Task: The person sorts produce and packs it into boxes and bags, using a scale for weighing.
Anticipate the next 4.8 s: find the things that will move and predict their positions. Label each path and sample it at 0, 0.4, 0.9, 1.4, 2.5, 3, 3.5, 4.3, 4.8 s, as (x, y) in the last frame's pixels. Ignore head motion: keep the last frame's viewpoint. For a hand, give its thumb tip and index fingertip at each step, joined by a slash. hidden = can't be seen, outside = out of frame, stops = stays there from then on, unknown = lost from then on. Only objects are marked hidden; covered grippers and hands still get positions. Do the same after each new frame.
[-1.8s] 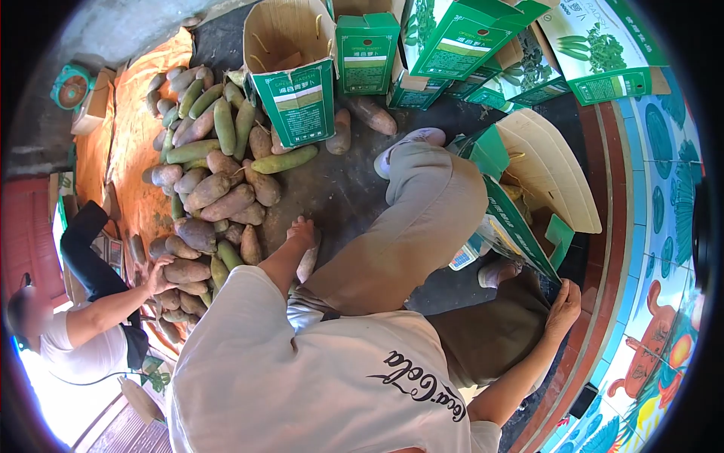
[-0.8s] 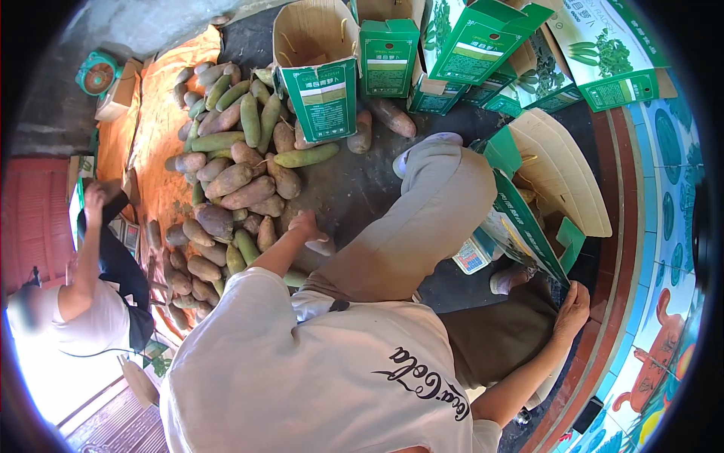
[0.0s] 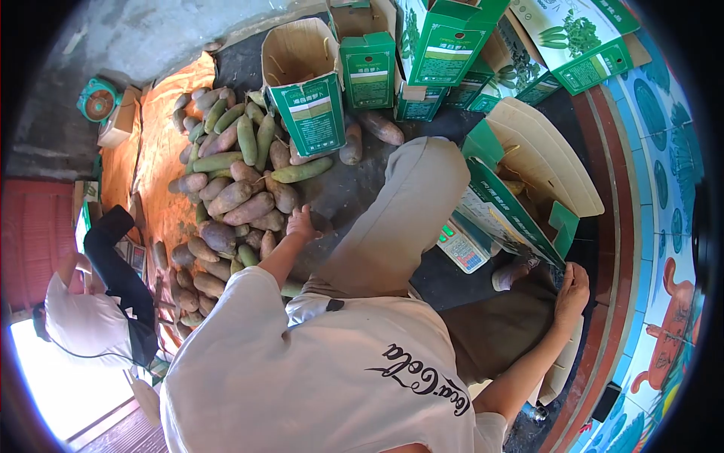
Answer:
green cardboard box with green side flaps: (526, 190) (527, 190) (527, 190) (526, 191) (544, 206) (552, 217) (548, 206) (530, 195) (531, 193)
large reddish-brown radish: (318, 223) (322, 222) (322, 222) (322, 223) (410, 90) (525, 186) (517, 215) stops
left hand: (320, 237)/(307, 206) (324, 239)/(315, 205) (324, 238)/(316, 207) (326, 238)/(317, 209) (417, 113)/(383, 63) (546, 204)/(549, 164) (507, 137)/(511, 121) (322, 217)/(317, 210) (317, 241)/(311, 241)
right hand: (572, 266)/(571, 265) (571, 267)/(571, 266) (568, 268)/(570, 265) (544, 249)/(552, 240) (529, 250)/(537, 250) (529, 250)/(537, 250) (529, 249)/(538, 248) stops

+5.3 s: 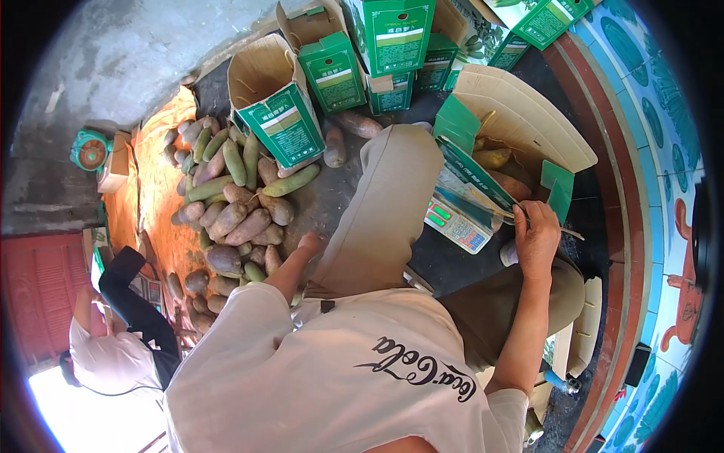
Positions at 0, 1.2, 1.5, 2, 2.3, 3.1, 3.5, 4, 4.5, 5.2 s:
green cardboard box with green side flaps: (506, 153) (497, 146) (495, 141) (499, 144) (508, 145) (530, 169) (538, 180) (544, 183) (537, 172) (522, 168)
long green radish: (292, 181) (292, 181) (294, 181) (297, 186) (303, 193) (314, 134) (451, 81) (513, 160) (515, 167) (515, 167)
left hand: (322, 238)/(322, 236) (282, 210)/(270, 195) (279, 201)/(266, 185) (273, 200)/(266, 192) (286, 217)/(278, 216) (275, 139)/(276, 157) (411, 41)/(403, 65) (526, 134)/(515, 140) (475, 99)/(474, 98) (455, 88)/(456, 87)
right hand: (518, 208)/(523, 209) (517, 203)/(522, 206) (515, 203)/(522, 205) (513, 201)/(522, 203) (515, 205)/(525, 204) (520, 218)/(528, 220) (522, 221)/(530, 222) (522, 221)/(529, 222) (521, 219)/(528, 220) (534, 208)/(541, 210)

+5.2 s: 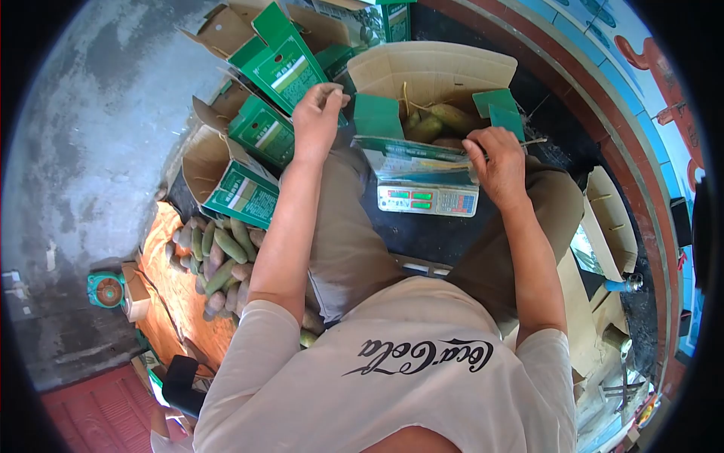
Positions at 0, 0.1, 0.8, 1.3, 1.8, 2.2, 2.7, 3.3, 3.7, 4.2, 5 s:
green cardboard box with green side flaps: (433, 117) (433, 117) (430, 120) (430, 118) (422, 119) (411, 128) (425, 111) (432, 107) (444, 130) (535, 192) (559, 336)
left hand: (338, 91)/(341, 89) (336, 91)/(340, 89) (330, 85)/(337, 97) (330, 82)/(336, 107) (323, 85)/(333, 104) (321, 84)/(338, 105) (313, 93)/(332, 111) (405, 151)/(401, 129) (417, 160)/(415, 149) (508, 225)/(509, 221) (569, 255)/(581, 244)
right hand: (467, 143)/(476, 140) (471, 140)/(478, 138) (474, 138)/(481, 138) (470, 139)/(477, 140) (458, 136)/(467, 139) (475, 104)/(481, 106) (515, 102)/(519, 105) (457, 62)/(459, 46) (464, 84)/(463, 83) (586, 179)/(589, 181) (617, 300)/(621, 292)

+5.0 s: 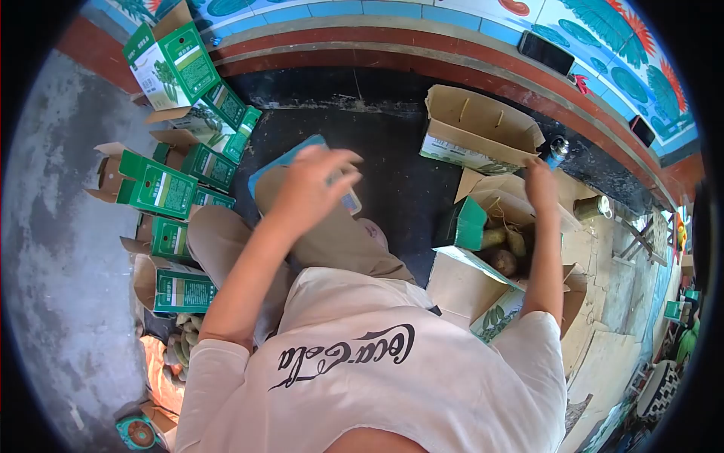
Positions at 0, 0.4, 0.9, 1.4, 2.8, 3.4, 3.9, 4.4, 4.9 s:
green cardboard box with green side flaps: (498, 249) (511, 244) (507, 235) (506, 229) (351, 263) stops
open green carton with rope handles: (481, 133) (481, 133) (481, 133) (481, 133) (423, 125) (242, 156) (242, 176) (256, 174) (251, 181)
left hand: (348, 176)/(353, 159) (213, 200)/(213, 191) (191, 240)/(190, 235) (177, 224)/(173, 219) (166, 232)/(162, 230) (162, 241)/(164, 246) (159, 247)/(163, 250) (159, 239)/(164, 243) (160, 276)/(162, 276)
right hand: (528, 172)/(526, 163) (404, 204)/(408, 201) (436, 235)/(438, 231) (454, 225)/(456, 225) (424, 134)/(432, 130) (270, 147)/(268, 137) (264, 193)/(262, 186) (282, 179)/(279, 173) (273, 181)/(269, 174)

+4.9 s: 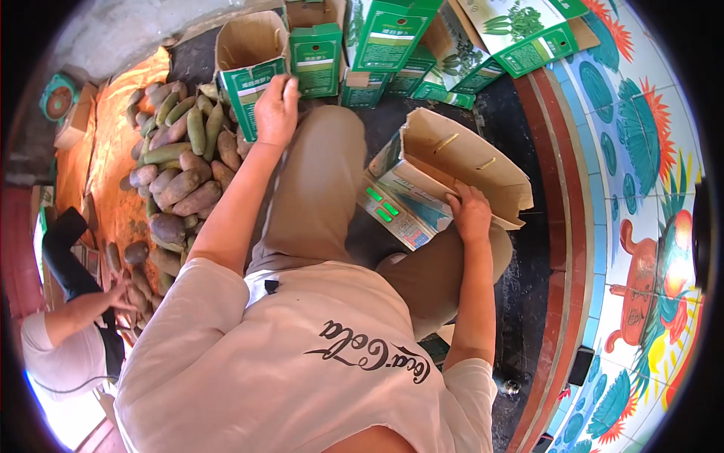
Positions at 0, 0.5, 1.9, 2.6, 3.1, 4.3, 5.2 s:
open green carton with rope handles: (450, 176) (454, 171) (453, 171) (456, 171) (464, 174) (466, 175) (462, 171)
thick brown radish: (179, 188) (179, 188) (179, 188) (179, 193) (187, 181) (456, 157) hidden
left hand: (295, 82)/(293, 82) (233, 247)/(225, 234) (193, 179)/(193, 171) (190, 191)/(191, 183) (202, 178)/(183, 162) (451, 164)/(448, 130) (370, 119)/(377, 109)
right hand: (452, 196)/(458, 190) (490, 197)/(493, 194) (514, 218)/(516, 218) (511, 217)/(514, 216) (463, 203)/(473, 192) (446, 202)/(450, 196) (447, 198)/(451, 193)

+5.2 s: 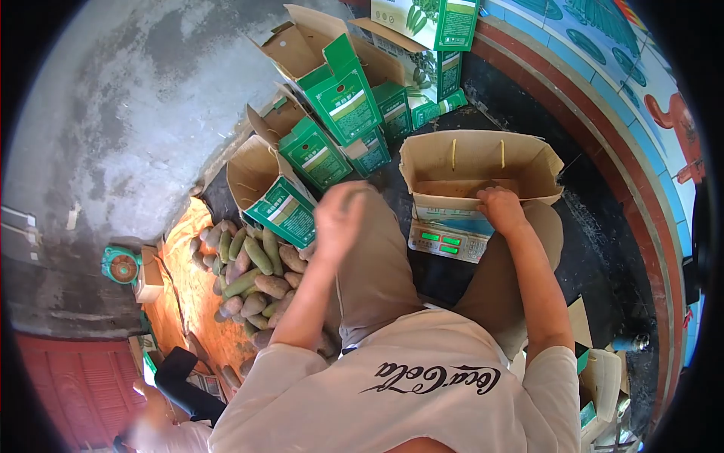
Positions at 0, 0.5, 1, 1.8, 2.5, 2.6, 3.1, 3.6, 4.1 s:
dark purple round radish: (262, 339) (262, 339) (265, 343) (264, 343) (280, 332) (280, 330) (303, 316) (320, 310) (327, 305)
left hand: (360, 197)/(360, 185) (298, 331)/(288, 320) (284, 345)/(273, 330) (282, 344)/(275, 328) (292, 336)/(269, 324) (291, 334)/(267, 323) (292, 315)/(278, 323) (329, 310)/(310, 316) (337, 313)/(315, 306)

